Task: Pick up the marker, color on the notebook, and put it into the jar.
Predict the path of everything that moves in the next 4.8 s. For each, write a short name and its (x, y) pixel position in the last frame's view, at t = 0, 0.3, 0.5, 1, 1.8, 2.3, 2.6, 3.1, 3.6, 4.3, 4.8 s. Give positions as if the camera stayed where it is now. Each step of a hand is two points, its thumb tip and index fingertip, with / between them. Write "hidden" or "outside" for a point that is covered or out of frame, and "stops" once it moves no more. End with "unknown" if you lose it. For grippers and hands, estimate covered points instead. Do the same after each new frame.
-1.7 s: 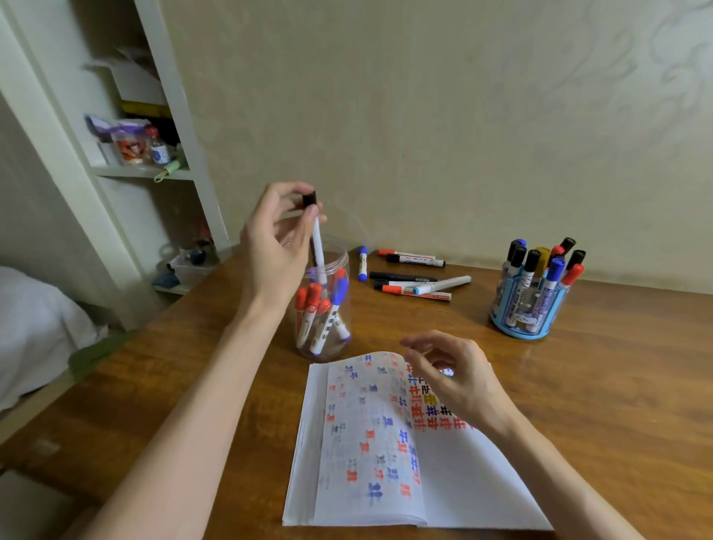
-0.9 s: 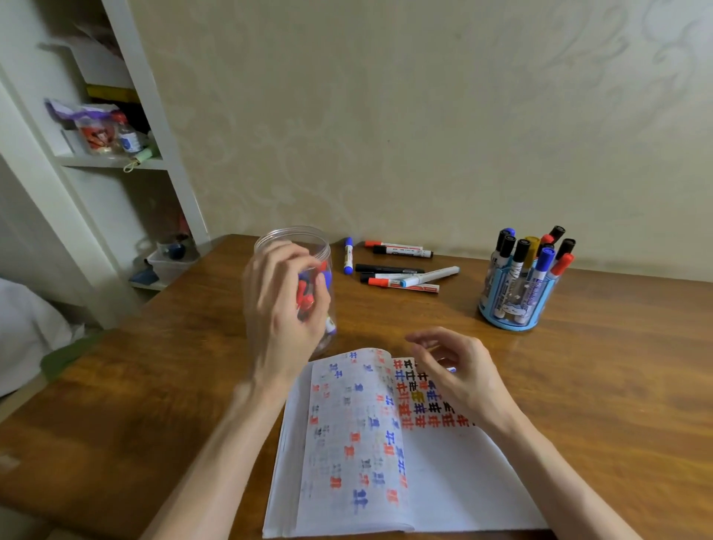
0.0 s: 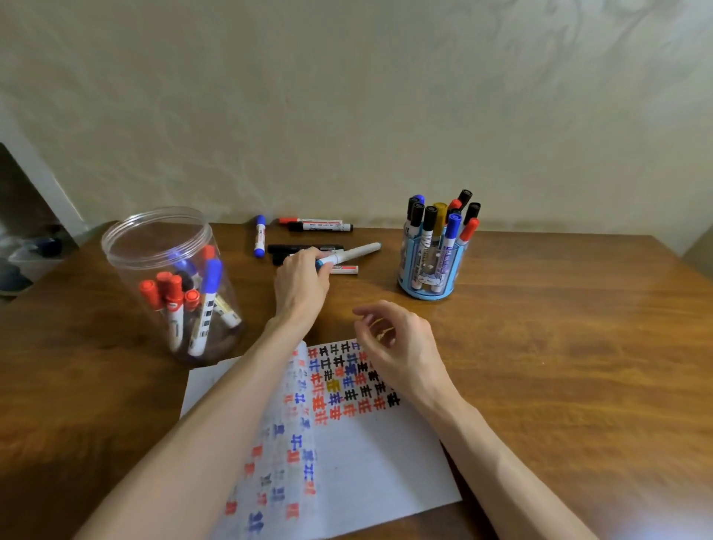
white marker with light-blue ends: (349, 255) (344, 274) (351, 301) (383, 310) (383, 305) (386, 305) (383, 317) (385, 316) (385, 315) (415, 307) (434, 300)
left hand: (329, 261)/(318, 245) (312, 284)/(306, 269) (313, 317)/(313, 299) (344, 331)/(349, 342) (340, 327)/(347, 334) (343, 326)/(348, 316) (353, 339)/(352, 322) (346, 335)/(348, 326) (344, 334)/(342, 315) (329, 342)/(331, 325) (352, 359)/(352, 340)
right hand: (359, 324)/(355, 309) (364, 313)/(362, 302) (355, 308)/(350, 311) (359, 309)/(354, 329) (357, 304)/(353, 326) (362, 296)/(358, 323) (358, 307)/(353, 333) (356, 310)/(353, 337) (355, 308)/(353, 335) (391, 300)/(386, 321) (398, 301)/(403, 317)

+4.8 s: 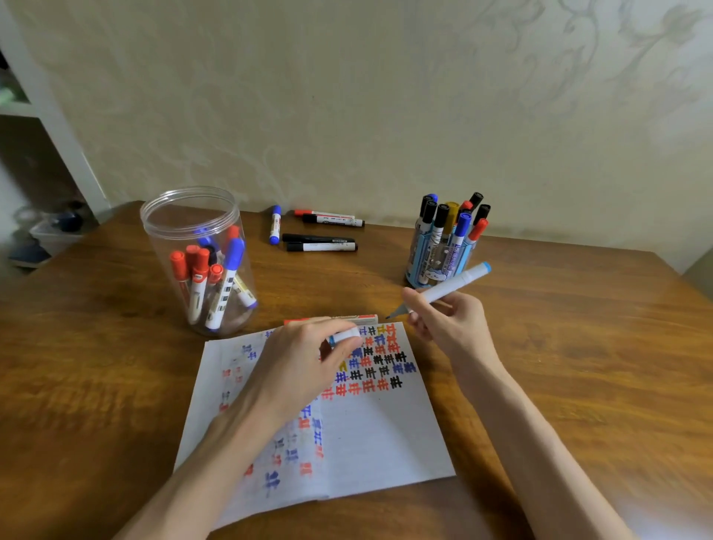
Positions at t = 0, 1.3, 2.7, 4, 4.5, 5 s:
white marker with light-blue ends: (440, 291) (460, 339) (456, 338) (409, 351) (394, 357) (345, 317)
left hand: (360, 338)/(361, 323) (362, 356)/(364, 330) (361, 350)/(361, 329) (362, 355)/(369, 334) (353, 355)/(364, 333) (337, 306)/(334, 296)
right hand: (406, 289)/(409, 306) (421, 348)/(429, 361) (417, 349)/(427, 360) (415, 353)/(411, 356) (400, 362)/(400, 362) (368, 358)/(362, 340)

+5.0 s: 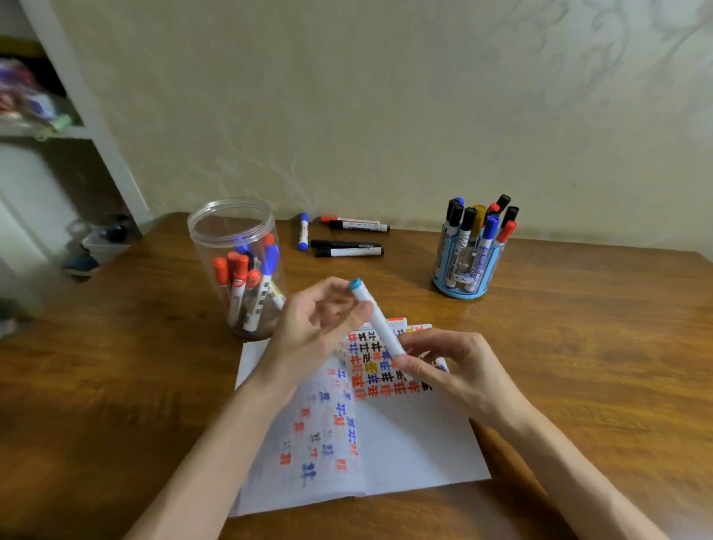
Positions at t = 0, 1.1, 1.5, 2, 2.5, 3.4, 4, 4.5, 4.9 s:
white marker with light-blue ends: (379, 321) (210, 219) (40, 209) outside hidden hidden hidden hidden hidden
slim white marker with red cap: (350, 220) (350, 220) (350, 220) (350, 220) (350, 220) (350, 220) (350, 220) (360, 220) (364, 229)
all-black marker: (345, 245) (345, 245) (345, 245) (345, 245) (345, 245) (345, 245) (354, 244) (359, 233) (364, 238)
thick white marker with black cap: (349, 252) (349, 252) (349, 252) (349, 252) (349, 252) (349, 252) (356, 251) (361, 241) (365, 245)
left hand: (372, 310)/(368, 301) (208, 205)/(192, 171) (1, 180)/outside outside outside (359, 268)/(360, 251) (385, 250)/(351, 216) (388, 240)/(358, 217) (392, 244)/(359, 229)
right hand: (402, 361)/(396, 344) (355, 320)/(350, 310) (283, 329)/(276, 317) (7, 506)/outside (128, 429)/(116, 418) (421, 320)/(416, 308) (434, 315)/(431, 301) stops

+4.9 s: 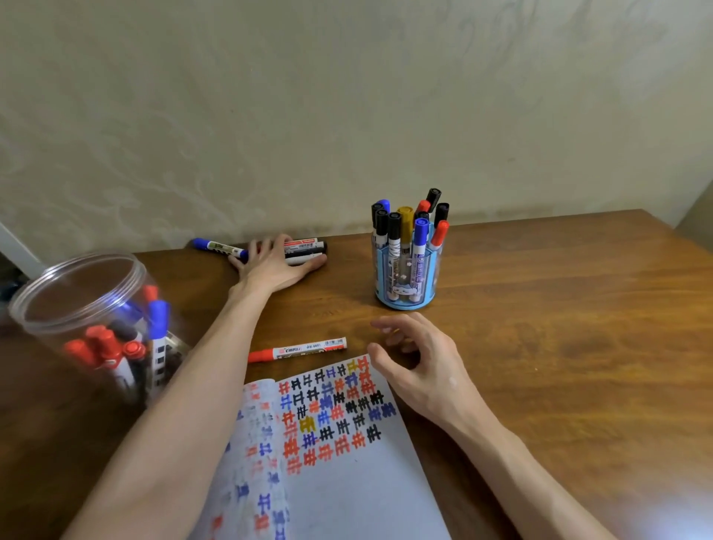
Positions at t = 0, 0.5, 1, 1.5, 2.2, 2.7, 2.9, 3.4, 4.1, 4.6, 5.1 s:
white marker with blue cap: (221, 248) (243, 275) (274, 299) (284, 306) (284, 308) (325, 312) (329, 320) (370, 339) (384, 354) (384, 353) (407, 337)
slim white marker with red cap: (290, 243) (310, 277) (333, 316) (330, 315) (336, 306) stops
white marker with black cap and barcode: (296, 249) (315, 283) (327, 326) (324, 325) (330, 321) stops
all-black marker: (293, 253) (313, 289) (328, 335) (322, 333) (312, 333) stops
thick white marker with black cap: (294, 261) (309, 298) (322, 345) (319, 343) stops
left hand: (325, 255)/(289, 241) (332, 291)/(308, 269) (316, 320)/(323, 303) (299, 325)/(285, 284) (268, 317)/(270, 292) (318, 324)/(303, 262) (334, 341)/(312, 291) (343, 377)/(346, 373) (341, 387)/(349, 422) (351, 387)/(341, 402) (320, 386)/(328, 396)
right hand: (370, 345)/(371, 321) (368, 343)/(371, 321) (369, 345)/(372, 323) (370, 348)/(371, 327) (371, 345)/(372, 325) (342, 354)/(348, 327) (344, 362)/(347, 335) (360, 342)/(360, 355) (359, 352)/(359, 374) (351, 354)/(356, 390) (368, 346)/(376, 372)

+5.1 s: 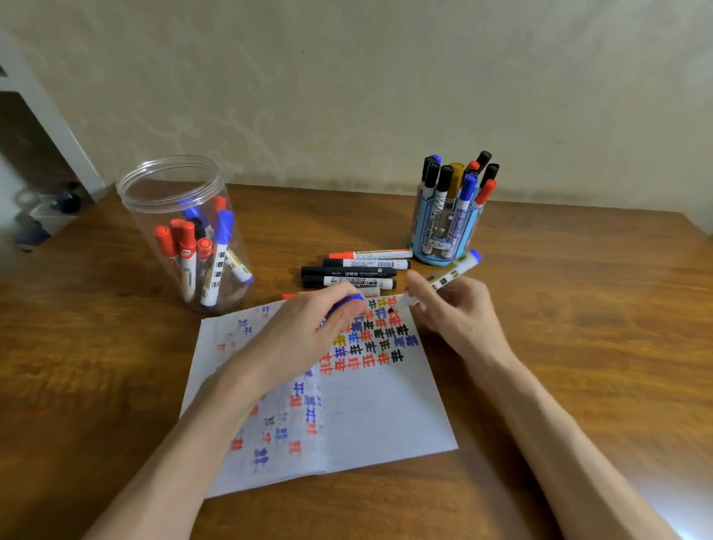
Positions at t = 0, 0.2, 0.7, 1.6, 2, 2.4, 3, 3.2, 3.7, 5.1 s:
white marker with blue cap: (439, 281) (450, 286) (458, 315) (451, 318) (456, 317) (459, 316) (461, 315) (457, 316) (460, 307) (401, 332)
left hand: (363, 301)/(365, 314) (362, 311)/(359, 317) (366, 329)/(363, 306) (364, 330)/(361, 310) (363, 332)/(361, 310) (363, 331)/(361, 310) (363, 331)/(365, 311) (366, 330)/(369, 308) (374, 343)/(375, 317) (367, 334)/(377, 316)
right hand: (407, 278)/(410, 302) (421, 286)/(424, 305) (428, 323)/(426, 334) (422, 328)/(423, 343) (425, 323)/(428, 337) (427, 323)/(428, 338) (430, 321)/(433, 338) (428, 328)/(439, 348) (428, 310)/(429, 312) (409, 338)/(399, 323)

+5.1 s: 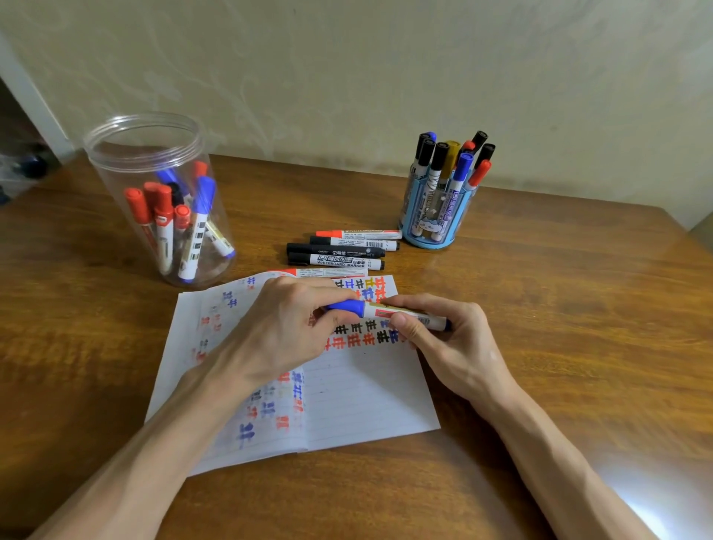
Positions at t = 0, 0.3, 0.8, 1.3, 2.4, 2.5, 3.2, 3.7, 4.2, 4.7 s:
white marker with blue cap: (389, 314) (388, 309) (336, 255) (59, 41) (160, 209) stops
white marker with red cap and red stripe: (320, 273) (320, 273) (320, 273) (320, 273) (327, 272) (326, 269) (387, 278) (394, 279) (355, 316) (346, 323)
left hand: (354, 314)/(365, 295) (360, 313)/(366, 291) (325, 240)/(318, 207) outside (174, 169)/(143, 139) (181, 176)/(149, 150) (357, 291)/(358, 292) (319, 321)/(310, 297) (304, 344)/(289, 295) (303, 341)/(289, 293)
right hand: (397, 319)/(387, 304) (397, 316)/(387, 300) (357, 300)/(351, 268) (293, 247)/(288, 222) (337, 274)/(335, 262) (341, 269)/(337, 262) (367, 266)/(362, 290) (369, 273)/(366, 293) (327, 324)/(323, 332) (316, 332)/(313, 340)

